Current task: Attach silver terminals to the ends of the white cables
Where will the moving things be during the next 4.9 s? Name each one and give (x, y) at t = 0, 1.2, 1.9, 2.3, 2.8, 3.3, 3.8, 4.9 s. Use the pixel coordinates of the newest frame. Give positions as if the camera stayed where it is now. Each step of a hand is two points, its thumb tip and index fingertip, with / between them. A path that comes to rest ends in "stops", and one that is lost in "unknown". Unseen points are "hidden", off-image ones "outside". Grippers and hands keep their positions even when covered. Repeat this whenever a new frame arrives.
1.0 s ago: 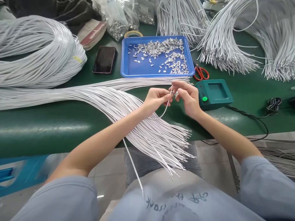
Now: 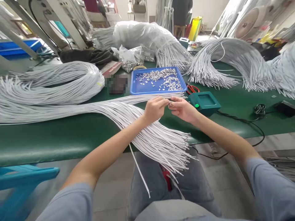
white cable: (168, 103) (167, 115) (166, 116) (167, 114) (166, 114) (166, 114) (167, 116) (152, 99)
left hand: (167, 103)/(169, 105) (172, 108)/(170, 104) (171, 108)/(169, 105) (170, 107)/(169, 104) (173, 106)/(171, 106) (175, 106)/(172, 107) (177, 108)/(174, 109) (151, 99)/(151, 100)
right hand: (171, 104)/(172, 100) (180, 105)/(181, 105) (178, 103)/(179, 104) (185, 94)/(182, 93) (176, 101)/(173, 98) (169, 107)/(167, 103) (176, 100)/(172, 103) (168, 123)/(164, 126)

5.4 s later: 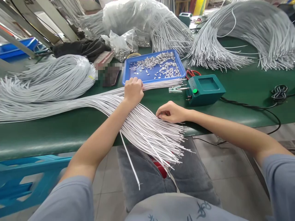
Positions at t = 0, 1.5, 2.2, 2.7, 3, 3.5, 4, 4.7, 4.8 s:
left hand: (141, 88)/(143, 88) (168, 99)/(169, 98) (170, 97)/(169, 98) (172, 99)/(169, 100) (173, 101)/(169, 100) (172, 99)/(168, 99) (172, 98)/(169, 101) (172, 98)/(167, 101) (172, 98)/(167, 101)
right hand: (161, 117)/(157, 120) (164, 94)/(163, 87) (164, 92)/(166, 90) (169, 89)/(170, 88) (167, 91)/(172, 89) (169, 89)/(170, 88) (165, 93)/(168, 86) (165, 94)/(164, 86) (165, 95)/(163, 86)

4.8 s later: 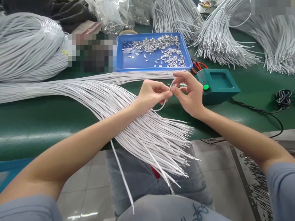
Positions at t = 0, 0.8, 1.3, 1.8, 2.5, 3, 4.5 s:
left hand: (180, 93)/(171, 96) (180, 93)/(170, 94) (181, 96)/(170, 97) (181, 95)/(174, 96) (178, 91)/(172, 96) (180, 92)/(172, 96) (169, 86)/(169, 87)
right hand: (170, 88)/(169, 77) (172, 87)/(173, 87) (171, 88)/(173, 79) (172, 86)/(171, 78) (179, 81)/(172, 74) (175, 82)/(170, 75) (171, 86)/(166, 79)

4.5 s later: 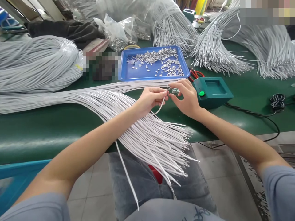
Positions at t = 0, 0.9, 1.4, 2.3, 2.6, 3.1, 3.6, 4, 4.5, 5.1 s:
white cable: (161, 107) (168, 97) (162, 108) (164, 109) (164, 110) (164, 109) (150, 125) (142, 84) (150, 79) hidden
left hand: (168, 93)/(169, 95) (166, 96)/(169, 99) (167, 98)/(169, 91) (169, 99)/(166, 94) (169, 100)/(166, 95) (170, 102)/(171, 92) (178, 117)/(174, 117) (135, 87)/(137, 88) (144, 84)/(146, 84) (173, 96)/(168, 105)
right hand: (171, 93)/(166, 87) (169, 97)/(175, 100) (184, 94)/(183, 90) (181, 95)/(181, 97) (178, 95)/(177, 89) (194, 75)/(186, 74) unknown

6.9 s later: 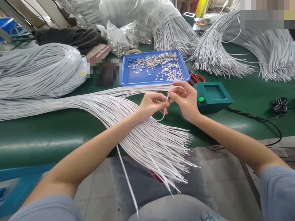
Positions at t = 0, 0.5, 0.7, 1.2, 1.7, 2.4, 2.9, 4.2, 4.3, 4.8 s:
left hand: (174, 107)/(167, 106) (172, 103)/(169, 105) (172, 102)/(168, 104) (174, 105)/(168, 107) (173, 103)/(168, 104) (175, 106)/(169, 105) (172, 101)/(169, 103) (163, 97)/(165, 101) (163, 97)/(165, 101) (167, 97)/(166, 101)
right hand: (168, 94)/(170, 87) (169, 97)/(170, 93) (171, 97)/(169, 96) (169, 98)/(163, 93) (169, 98)/(166, 98) (167, 94)/(169, 101) (173, 90)/(171, 96) (166, 99)/(170, 103) (166, 95)/(168, 100) (168, 95)/(161, 91)

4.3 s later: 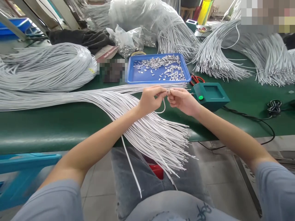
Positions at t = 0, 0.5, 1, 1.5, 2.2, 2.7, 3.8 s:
white cable: (165, 107) (163, 110) (166, 111) (166, 109) (168, 112) (168, 111) (165, 109)
left hand: (166, 93)/(167, 97) (170, 94)/(169, 98) (169, 96)/(169, 100) (167, 98)/(169, 90) (170, 101)/(169, 95) (170, 101)/(169, 97) (171, 99)/(168, 92)
right hand: (169, 91)/(171, 96) (170, 93)/(165, 89) (171, 92)/(171, 96) (178, 95)/(177, 93) (181, 98)/(185, 98) (178, 99)/(182, 99) (182, 86)/(174, 86)

